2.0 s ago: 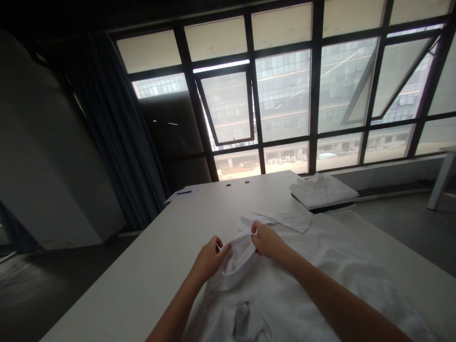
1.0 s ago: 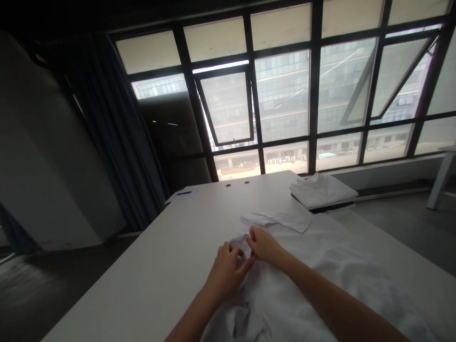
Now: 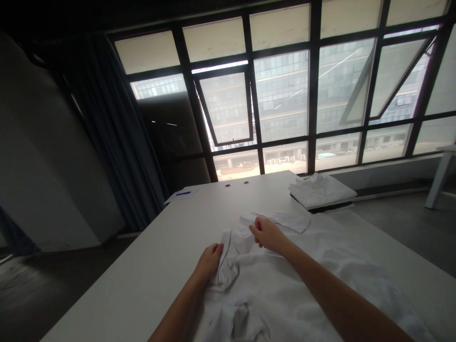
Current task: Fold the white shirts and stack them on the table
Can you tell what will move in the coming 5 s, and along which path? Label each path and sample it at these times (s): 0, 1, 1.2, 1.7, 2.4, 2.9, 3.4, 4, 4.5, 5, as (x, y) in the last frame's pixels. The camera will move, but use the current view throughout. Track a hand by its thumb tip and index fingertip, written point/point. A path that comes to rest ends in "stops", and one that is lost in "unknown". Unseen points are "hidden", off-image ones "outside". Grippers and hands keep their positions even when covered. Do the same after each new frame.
white long-sleeved shirt: (286, 287) (279, 284) (273, 279) (253, 269) (255, 247) (254, 239) (253, 242) (254, 246) stops
left hand: (223, 243)/(223, 254) (219, 244)/(220, 242) (209, 243)/(210, 242) (189, 243)/(186, 235) (234, 256)/(227, 239) (227, 259)/(227, 247) (211, 259)/(210, 253) (198, 264)/(203, 255) (196, 265)/(196, 251) (226, 284)/(226, 261)
right hand: (251, 226)/(256, 231) (252, 224)/(257, 229) (252, 235)/(256, 234) (279, 248)/(280, 234) (276, 247)/(278, 233) (278, 238)/(280, 236) (283, 258)/(283, 241) (284, 255)/(281, 242) (282, 258)/(280, 240) unknown

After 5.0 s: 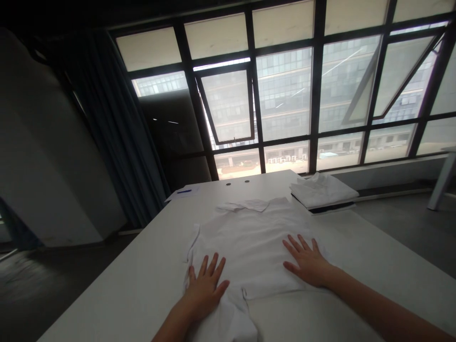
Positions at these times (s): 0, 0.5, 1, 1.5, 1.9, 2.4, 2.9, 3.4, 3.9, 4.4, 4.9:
white long-sleeved shirt: (253, 249) (258, 261) (266, 267) (270, 291) (272, 285) (274, 285) (275, 285) (273, 285) (274, 307) (268, 294) (263, 288)
left hand: (225, 283)/(225, 260) (255, 272)/(256, 253) (230, 275)/(229, 255) (248, 293)/(250, 272) (244, 269)/(242, 250) unknown

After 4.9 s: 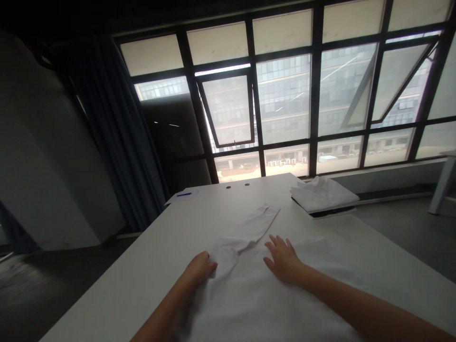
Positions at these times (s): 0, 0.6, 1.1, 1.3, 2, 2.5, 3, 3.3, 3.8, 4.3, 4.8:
white long-sleeved shirt: (265, 294) (265, 293) (270, 295) (272, 297) (266, 284) (264, 269) (261, 268) (266, 269) (265, 266) (258, 240) (259, 240)
left hand: (213, 264)/(209, 263) (217, 244)/(218, 242) (242, 270)/(236, 252) (236, 270)/(228, 254) (237, 276)/(230, 256) (234, 248)/(229, 234) (238, 263)/(233, 246) (223, 272)/(214, 254) (228, 289)/(219, 265) (228, 250)/(221, 237) (251, 264)/(246, 246)
right hand: (266, 258)/(265, 244) (261, 257)/(261, 244) (283, 258)/(283, 241) (311, 246)/(312, 233) (288, 267)/(287, 248) (278, 240)/(278, 228) (261, 264)/(260, 246) (314, 247)/(311, 233) (302, 282)/(300, 259) (286, 245)/(287, 231) (253, 259)/(252, 244)

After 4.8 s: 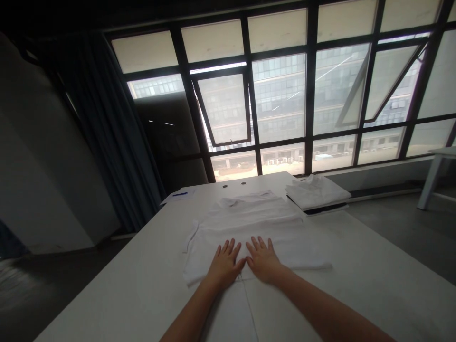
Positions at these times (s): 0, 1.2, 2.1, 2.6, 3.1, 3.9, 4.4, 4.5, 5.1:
left hand: (245, 261)/(241, 243) (221, 282)/(220, 288) (217, 293)/(222, 278) (187, 304)/(197, 274) (188, 272)/(188, 260) (186, 268)/(188, 264) (187, 269)/(189, 265) (186, 268)/(188, 265) (180, 272)/(183, 269)
right hand: (247, 256)/(246, 242) outside/(223, 330) (227, 332)/(229, 319) outside (244, 228)/(244, 229) (238, 275)/(234, 267) (234, 290)/(224, 263) (233, 298)/(223, 268) outside/(214, 309)

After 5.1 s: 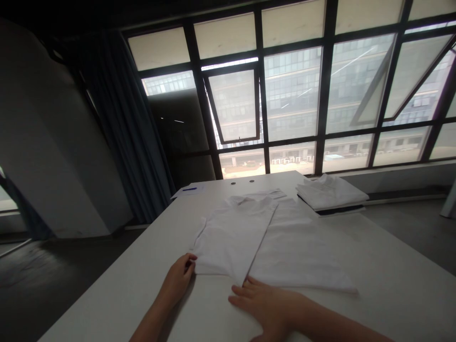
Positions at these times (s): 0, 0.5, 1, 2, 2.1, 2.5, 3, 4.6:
white long-sleeved shirt: (262, 242) (263, 245) (262, 250) (268, 273) (269, 274) (267, 271) stops
left hand: (195, 262)/(197, 260) (199, 264)/(194, 275) (211, 273)/(214, 264) (236, 332)/(242, 305) unknown
right hand: outside/(229, 299) (245, 304)/(235, 277) outside/(232, 292) (285, 284)/(277, 264) (285, 258)/(281, 254) (282, 218)/(282, 212) (270, 214)/(271, 215) (285, 212)/(284, 208)

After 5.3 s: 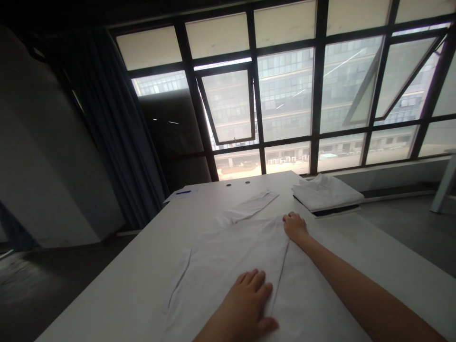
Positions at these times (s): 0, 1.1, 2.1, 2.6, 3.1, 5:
white long-sleeved shirt: (266, 277) (260, 272) (260, 264) (267, 281) (270, 291) (273, 291)
left hand: (278, 328)/(275, 288) (219, 321)/(226, 284) (240, 308)/(244, 282) outside/(239, 307) (228, 295)/(233, 286) unknown
right hand: (285, 222)/(282, 221) (265, 242)/(271, 227) (265, 238)/(269, 224) (269, 254)/(273, 236) (274, 253)/(280, 236) (276, 253)/(282, 235)

